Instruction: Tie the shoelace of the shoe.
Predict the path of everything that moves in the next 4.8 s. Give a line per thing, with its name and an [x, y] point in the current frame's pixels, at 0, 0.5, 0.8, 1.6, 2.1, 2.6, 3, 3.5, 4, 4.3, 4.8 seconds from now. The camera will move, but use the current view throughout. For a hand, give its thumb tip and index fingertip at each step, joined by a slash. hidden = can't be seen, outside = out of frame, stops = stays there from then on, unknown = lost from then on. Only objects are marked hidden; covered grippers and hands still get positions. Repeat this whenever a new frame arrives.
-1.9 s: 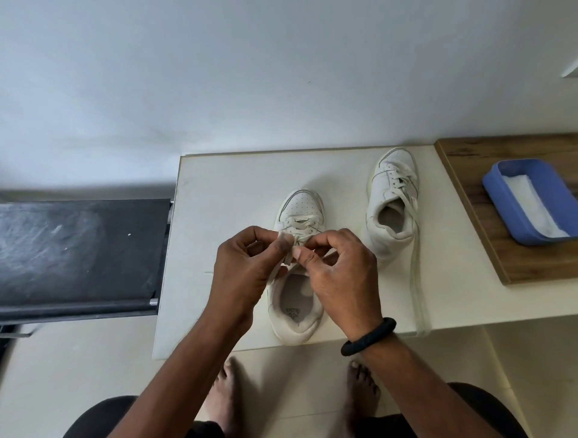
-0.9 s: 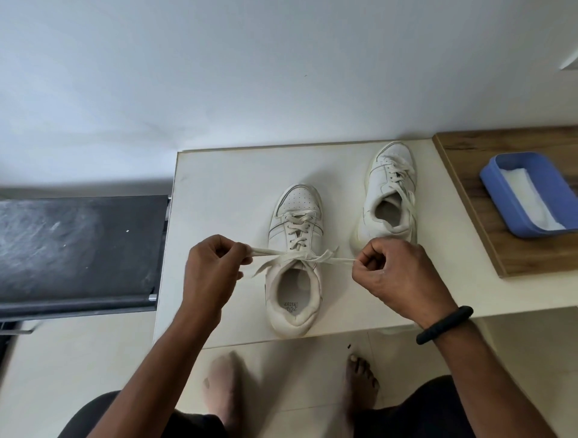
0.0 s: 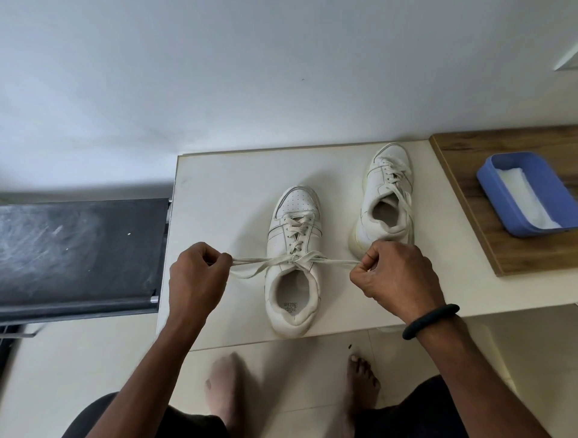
left hand: [225, 258]/[225, 266] [257, 240]/[260, 226] [295, 255]/[301, 249] [269, 240]/[270, 245] [287, 282]/[308, 274] [275, 258]/[296, 242] [287, 252]/[289, 250] [288, 248]/[286, 257] [289, 245]/[288, 258] [286, 245]/[286, 259] [283, 242]/[282, 262]
right hand: [362, 268]/[363, 273] [359, 245]/[343, 232] [317, 260]/[310, 253] [400, 222]/[383, 217] [330, 281]/[316, 284] [340, 257]/[329, 254] [302, 263]/[310, 267] [301, 255]/[303, 257] [302, 252]/[303, 253] [302, 256]/[304, 258] [298, 264]/[304, 266]

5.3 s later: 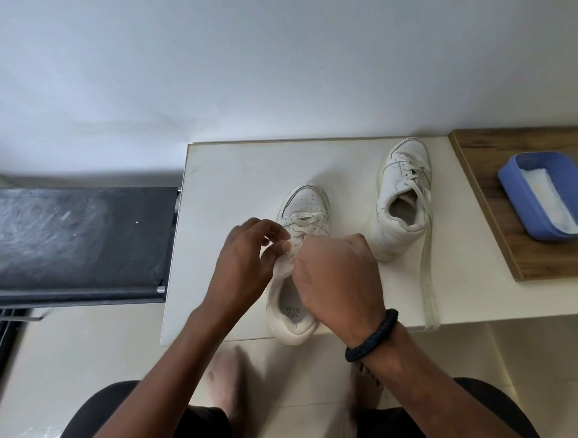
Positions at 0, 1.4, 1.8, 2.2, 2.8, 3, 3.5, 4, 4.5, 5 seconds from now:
left hand: [284, 241]/[286, 242] [291, 252]/[295, 252] [287, 255]/[289, 256] [294, 257]/[293, 258] [294, 255]/[293, 260] [296, 260]/[293, 263] [279, 257]/[286, 254] [289, 253]/[291, 253] [290, 250]/[293, 246] [281, 250]/[282, 256]

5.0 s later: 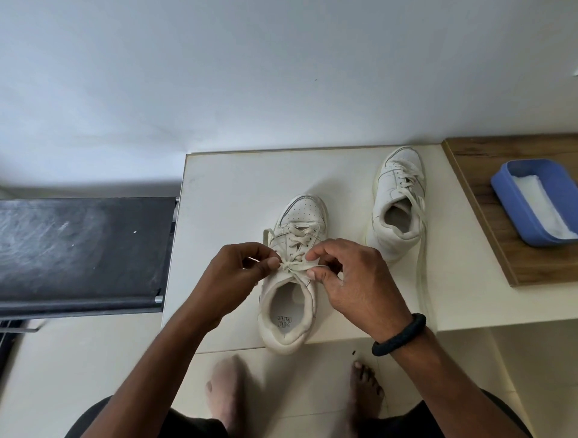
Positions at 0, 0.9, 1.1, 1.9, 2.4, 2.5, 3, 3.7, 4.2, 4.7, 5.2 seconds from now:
white sneaker with laces: [293, 274] [285, 273] [285, 273] [285, 274] [302, 269] stops
left hand: [278, 259]/[279, 265] [280, 248]/[279, 255] [271, 243]/[275, 250] [261, 236]/[265, 242] [233, 249]/[238, 251] [239, 254]/[238, 271] [234, 229]/[238, 230] [262, 237]/[276, 233] [289, 255]/[299, 249] [286, 250]/[296, 249] [287, 251]/[295, 254]
right hand: [309, 270]/[306, 258] [305, 277]/[306, 272] [307, 270]/[312, 264] [266, 293]/[305, 253] [323, 274]/[332, 247] [324, 274]/[332, 248] [320, 274]/[331, 259] [324, 272]/[333, 262] [321, 252]/[313, 246] [305, 267]/[306, 260] [309, 263]/[312, 266]

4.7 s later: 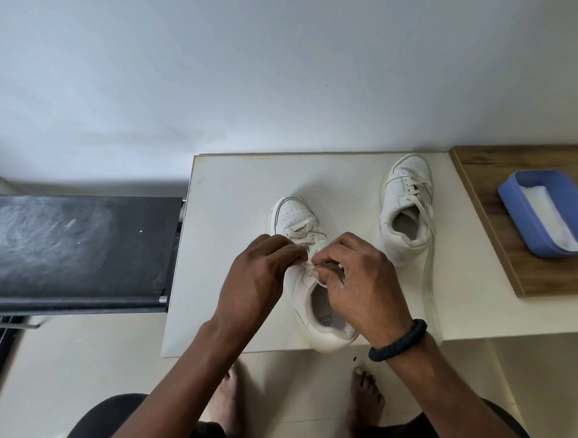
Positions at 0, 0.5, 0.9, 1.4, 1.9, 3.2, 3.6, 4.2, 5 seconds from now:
left hand: [294, 255]/[304, 254] [295, 255]/[303, 258] [280, 254]/[297, 254] [296, 255]/[301, 259] [288, 254]/[300, 258] [301, 256]/[303, 266] [300, 255]/[304, 266] [296, 258]/[305, 260] [286, 265]/[305, 264]
right hand: [313, 271]/[314, 264] [316, 268]/[320, 271] [319, 263]/[320, 263] [323, 260]/[323, 262] [323, 260]/[322, 262] [318, 259]/[317, 263] [319, 260]/[318, 263] [320, 259]/[319, 263] [319, 273]/[313, 267]

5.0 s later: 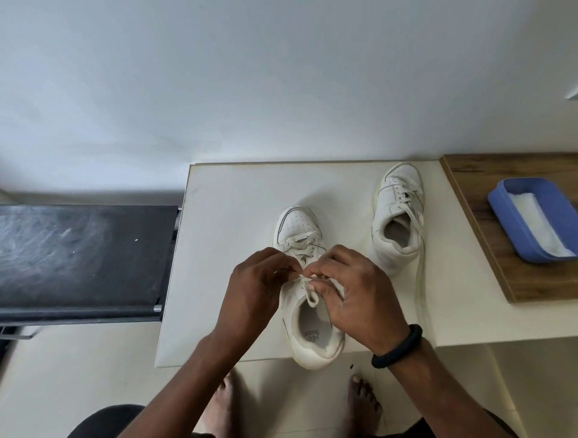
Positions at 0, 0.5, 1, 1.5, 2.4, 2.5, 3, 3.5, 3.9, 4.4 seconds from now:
left hand: [280, 273]/[298, 272] [281, 266]/[299, 271] [287, 265]/[299, 273] [290, 273]/[300, 276] [283, 270]/[300, 271] [287, 269]/[299, 271] [298, 279]/[303, 268] [299, 281]/[303, 275] [312, 284]/[315, 271] [291, 278]/[301, 273]
right hand: [312, 281]/[306, 274] [318, 275]/[316, 277] [317, 274]/[314, 277] [317, 280]/[316, 278] [323, 265]/[318, 270] [323, 263]/[318, 269] [321, 271]/[324, 270] [315, 289]/[319, 287] [332, 283]/[335, 287] [372, 293]/[376, 300]

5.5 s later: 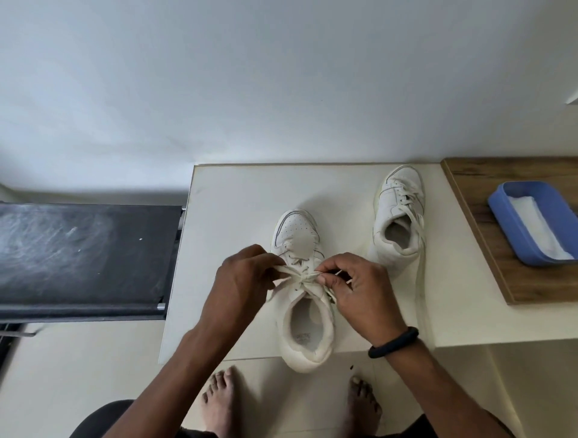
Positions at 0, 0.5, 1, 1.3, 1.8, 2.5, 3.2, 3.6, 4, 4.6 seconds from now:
white sneaker with laces: [303, 289] [275, 274] [265, 263] [281, 264] stops
white sneaker with laces: [397, 223] [397, 223] [397, 223] [397, 223] [394, 231] [366, 274] [357, 276] [352, 275] [356, 276] [367, 280]
left hand: [266, 277]/[284, 268] [256, 261]/[263, 257] [247, 253]/[252, 248] [300, 232]/[294, 205] [376, 236]/[368, 241] [369, 272]/[374, 265] [263, 216]/[269, 213] [334, 264]/[337, 247] [326, 258]/[325, 264] [384, 243]/[383, 244]
right hand: [320, 276]/[319, 274] [297, 260]/[291, 255] [284, 242]/[274, 235] [426, 212]/[422, 202] [406, 246]/[402, 241] [397, 272]/[403, 278] [402, 262]/[407, 273] [363, 284]/[386, 297] [435, 252]/[430, 264] [408, 154]/[399, 154]

